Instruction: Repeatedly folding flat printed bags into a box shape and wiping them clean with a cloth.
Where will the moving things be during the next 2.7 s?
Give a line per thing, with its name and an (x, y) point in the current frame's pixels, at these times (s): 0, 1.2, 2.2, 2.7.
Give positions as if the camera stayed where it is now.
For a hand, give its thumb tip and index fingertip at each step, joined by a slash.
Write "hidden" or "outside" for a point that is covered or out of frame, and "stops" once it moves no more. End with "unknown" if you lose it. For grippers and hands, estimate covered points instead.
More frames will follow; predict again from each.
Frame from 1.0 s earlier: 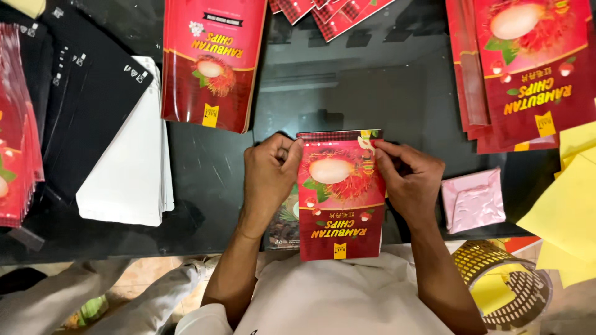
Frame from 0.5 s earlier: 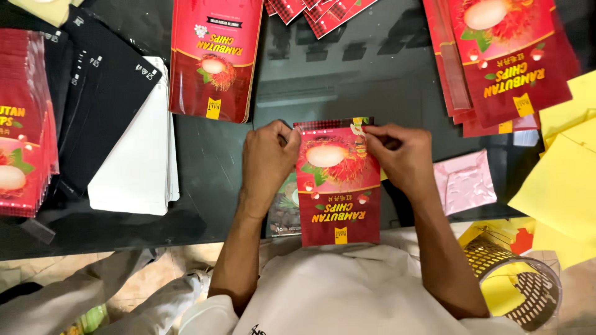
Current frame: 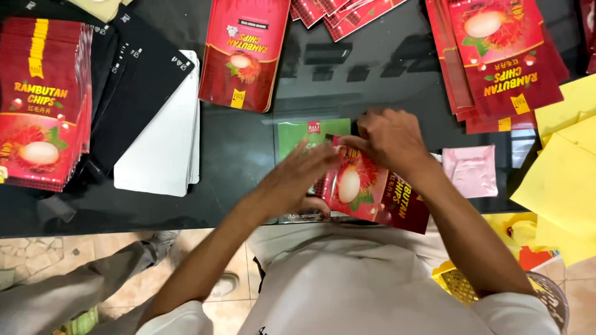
red rambutan chips bag: (374, 188) (340, 165) (366, 144) (367, 135)
folded pink cloth: (470, 171) (470, 171) (395, 218) (367, 107)
left hand: (331, 213)/(336, 170) (369, 169)/(365, 134) (374, 229)/(383, 210) (384, 216)/(392, 203)
right hand: (342, 138)/(369, 138) (338, 188)/(365, 131) (398, 219)/(388, 197) (369, 118)/(356, 105)

